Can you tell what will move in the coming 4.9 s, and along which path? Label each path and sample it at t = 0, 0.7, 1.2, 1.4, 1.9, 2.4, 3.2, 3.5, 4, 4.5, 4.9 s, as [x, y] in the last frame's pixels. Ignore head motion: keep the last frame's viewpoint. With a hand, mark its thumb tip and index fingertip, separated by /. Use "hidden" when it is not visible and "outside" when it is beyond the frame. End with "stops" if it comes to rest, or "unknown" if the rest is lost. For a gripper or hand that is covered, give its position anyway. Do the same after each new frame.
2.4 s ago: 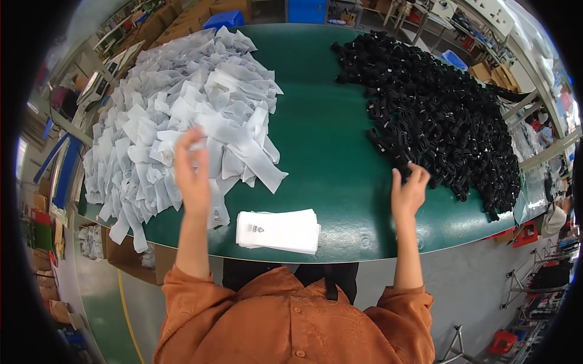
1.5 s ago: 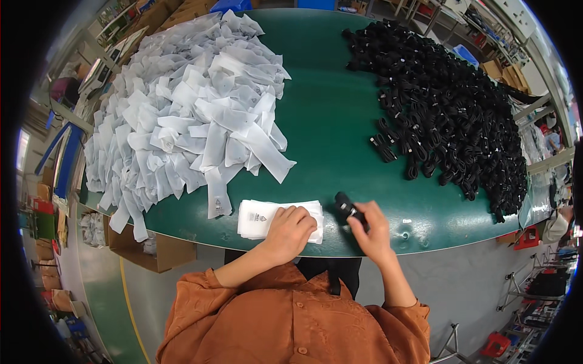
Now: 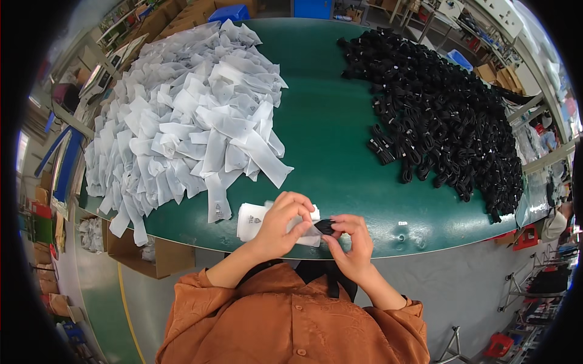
translucent white bag: [296, 227] [213, 125] [213, 125] [213, 125] [213, 125] [213, 125] [213, 125] [213, 125] [213, 125] [213, 125] hidden
coiled black cable: [379, 151] [365, 165] [327, 230] [321, 236] [328, 236] [317, 242] hidden hidden hidden hidden hidden
translucent white bag: hidden [270, 224] [271, 224] [271, 225] [273, 225] [277, 228] [245, 121] [245, 121] [245, 121] [245, 121] hidden
coiled black cable: hidden [380, 137] [380, 137] [380, 137] [380, 137] [380, 137] [386, 138] [373, 155] [338, 221] [328, 240] [323, 231]
translucent white bag: hidden hidden hidden hidden hidden hidden [282, 224] [271, 225] [270, 225] [272, 227] [303, 229]
left hand: [309, 225]/[306, 224] [305, 233]/[306, 222] [303, 224]/[301, 222] [304, 224]/[301, 222] [304, 229]/[304, 227] [308, 236]/[307, 233] [246, 166]/[244, 146] [304, 232]/[302, 218] [307, 230]/[304, 227] [309, 239]/[308, 236] [307, 226]/[304, 226]
right hand: [323, 238]/[332, 227] [366, 174]/[375, 160] [336, 239]/[335, 223] [332, 245]/[328, 230] [332, 244]/[329, 226] [324, 252]/[318, 238] [377, 145]/[386, 134] [370, 161]/[379, 151] [341, 227]/[344, 214] [327, 246]/[325, 236] [322, 242]/[329, 226]

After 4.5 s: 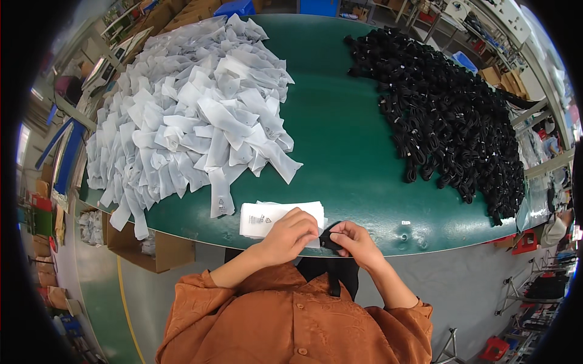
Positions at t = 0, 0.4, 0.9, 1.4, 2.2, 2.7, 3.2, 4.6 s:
coiled black cable: [332, 238] [327, 228] [313, 211] hidden hidden hidden hidden hidden
translucent white bag: [275, 223] [307, 225] [300, 208] [317, 197] [240, 112] [240, 112] [240, 112] hidden
coiled black cable: hidden hidden hidden hidden [369, 166] [333, 229] [330, 242] hidden
translucent white bag: hidden hidden hidden hidden [274, 222] [274, 221] [285, 224] [228, 141]
coiled black cable: hidden hidden hidden hidden hidden [393, 151] [393, 151] [358, 185]
left hand: [312, 235]/[311, 232] [311, 223]/[307, 222] [306, 200]/[306, 201] [306, 174]/[308, 178] [314, 232]/[312, 226] [306, 222]/[304, 220] [314, 238]/[313, 236] [311, 228]/[309, 223]
right hand: [330, 243]/[328, 233] [325, 238]/[333, 223] [307, 224]/[312, 213] [335, 194]/[336, 191] [371, 173]/[376, 162] [334, 236]/[338, 221] [328, 237]/[322, 242] [359, 198]/[367, 183]

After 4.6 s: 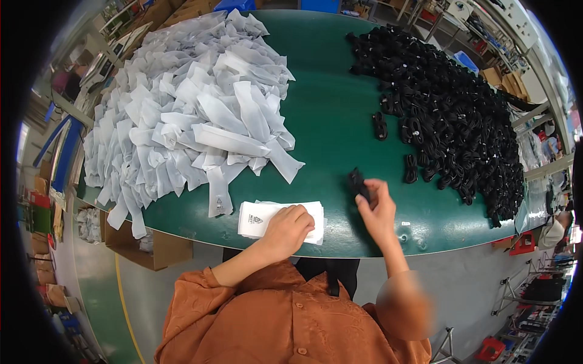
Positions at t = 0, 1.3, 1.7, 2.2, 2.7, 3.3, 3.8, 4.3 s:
coiled black cable: [359, 186] [327, 237] hidden hidden hidden hidden hidden hidden
translucent white bag: [272, 221] [291, 220] [267, 145] [250, 125] [250, 125] [250, 125] hidden hidden
coiled black cable: [411, 168] [411, 168] [411, 168] [369, 192] [331, 237] [329, 206] hidden hidden
translucent white bag: hidden hidden [282, 223] [273, 222] [274, 220] [317, 206] [304, 126] [304, 126]
coiled black cable: [379, 126] [379, 126] [379, 126] [379, 126] [379, 126] [379, 126] [381, 132] [350, 192]
translucent white bag: hidden hidden hidden hidden hidden [292, 230] [278, 222] [274, 222]
left hand: [311, 228]/[309, 224] [314, 232]/[311, 230] [246, 129]/[253, 124] [313, 232]/[312, 225] [308, 227]/[307, 224] [301, 194]/[300, 195] [302, 224]/[305, 211] [311, 232]/[311, 231]
right hand: [359, 198]/[368, 183] [328, 244]/[327, 233] [384, 183]/[390, 171] [369, 200]/[377, 188] [335, 243]/[335, 229] [338, 212]/[340, 197] [367, 139]/[374, 140] [365, 191]/[361, 178]

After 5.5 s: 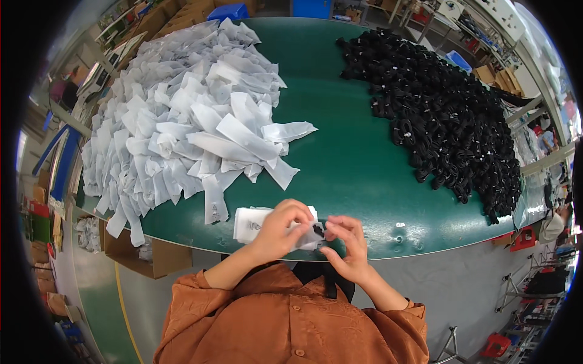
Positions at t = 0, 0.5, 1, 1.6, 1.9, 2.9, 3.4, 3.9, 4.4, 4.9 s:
translucent white bag: [301, 231] [235, 112] [235, 112] [235, 112] [235, 112] [235, 112] [235, 112] [235, 112] hidden hidden
coiled black cable: [424, 170] [423, 173] [352, 217] [325, 242] [322, 242] [323, 233] [310, 184] [321, 158] hidden hidden
translucent white bag: hidden [280, 227] [268, 227] [270, 229] [272, 229] [297, 210] [301, 186] [309, 176] [247, 102] hidden
left hand: [305, 224]/[302, 223] [263, 179]/[262, 170] [307, 235]/[304, 233] [304, 235]/[304, 234] [303, 235]/[303, 234] [308, 233]/[306, 232] [294, 175]/[294, 184] [308, 152]/[312, 155] [253, 121]/[241, 95] [276, 149]/[279, 126]
right hand: [326, 243]/[327, 224] [415, 176]/[424, 170] [362, 218]/[357, 211] [330, 242]/[325, 234] [327, 246]/[324, 235] [322, 240]/[326, 229] [333, 215]/[334, 211] [323, 178]/[324, 163] [356, 124]/[362, 115] [437, 112]/[452, 104]

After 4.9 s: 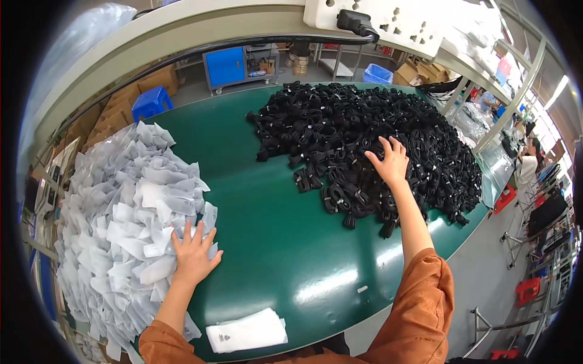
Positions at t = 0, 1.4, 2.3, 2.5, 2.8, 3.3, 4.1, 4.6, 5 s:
coiled black cable: hidden [270, 289] [294, 309] [293, 325] [290, 331] [280, 335] hidden hidden hidden
translucent white bag: [246, 331] [246, 331] [235, 339] [234, 340] [234, 342] [236, 348] [182, 336] stops
coiled black cable: hidden hidden [269, 262] [269, 262] [269, 262] [269, 262] [292, 288] [296, 328] [294, 331]
left hand: [219, 255]/[214, 233] [219, 312]/[211, 292] [275, 326]/[271, 324] [269, 324]/[266, 323] [271, 328]/[268, 327] [268, 334]/[264, 335] [279, 334]/[275, 328] [270, 328]/[267, 326] [277, 336]/[274, 336]
right hand: [367, 154]/[380, 138] [281, 276]/[294, 265] [299, 311]/[294, 301] [303, 325]/[295, 315] [301, 331]/[287, 325] [285, 340]/[277, 333] [301, 295]/[301, 287] [307, 331]/[304, 325] [293, 339]/[289, 327]

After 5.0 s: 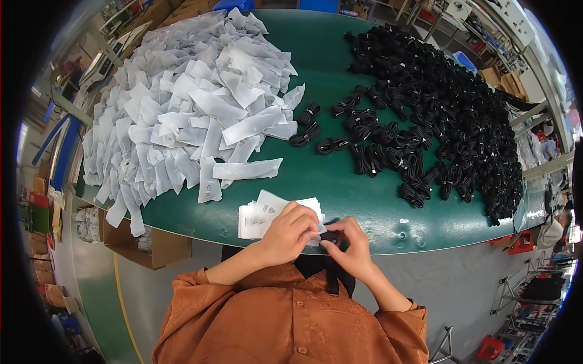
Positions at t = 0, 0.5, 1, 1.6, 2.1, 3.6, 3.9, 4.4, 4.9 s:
translucent white bag: [280, 214] [229, 134] [256, 177] stops
coiled black cable: [332, 145] [330, 144] [340, 193] [342, 224] [330, 241] hidden hidden hidden hidden
translucent white bag: hidden [283, 221] [283, 221] [273, 220] [284, 211] [232, 138] stops
coiled black cable: hidden hidden [359, 159] [359, 159] [359, 159] [343, 210] [335, 228] [331, 236] [322, 237]
left hand: [313, 233]/[312, 230] [211, 119]/[207, 110] [268, 195]/[270, 186] [312, 230]/[311, 227] [312, 234]/[313, 232] [308, 226]/[307, 224] [306, 221]/[304, 219] [307, 227]/[307, 225] [306, 229]/[304, 227]
right hand: [324, 244]/[328, 228] [334, 150]/[336, 135] [338, 197]/[342, 189] [343, 231]/[350, 220] [329, 247]/[331, 233] [345, 215]/[349, 202] [339, 235]/[340, 224] [331, 241]/[326, 229] [329, 243]/[322, 233]

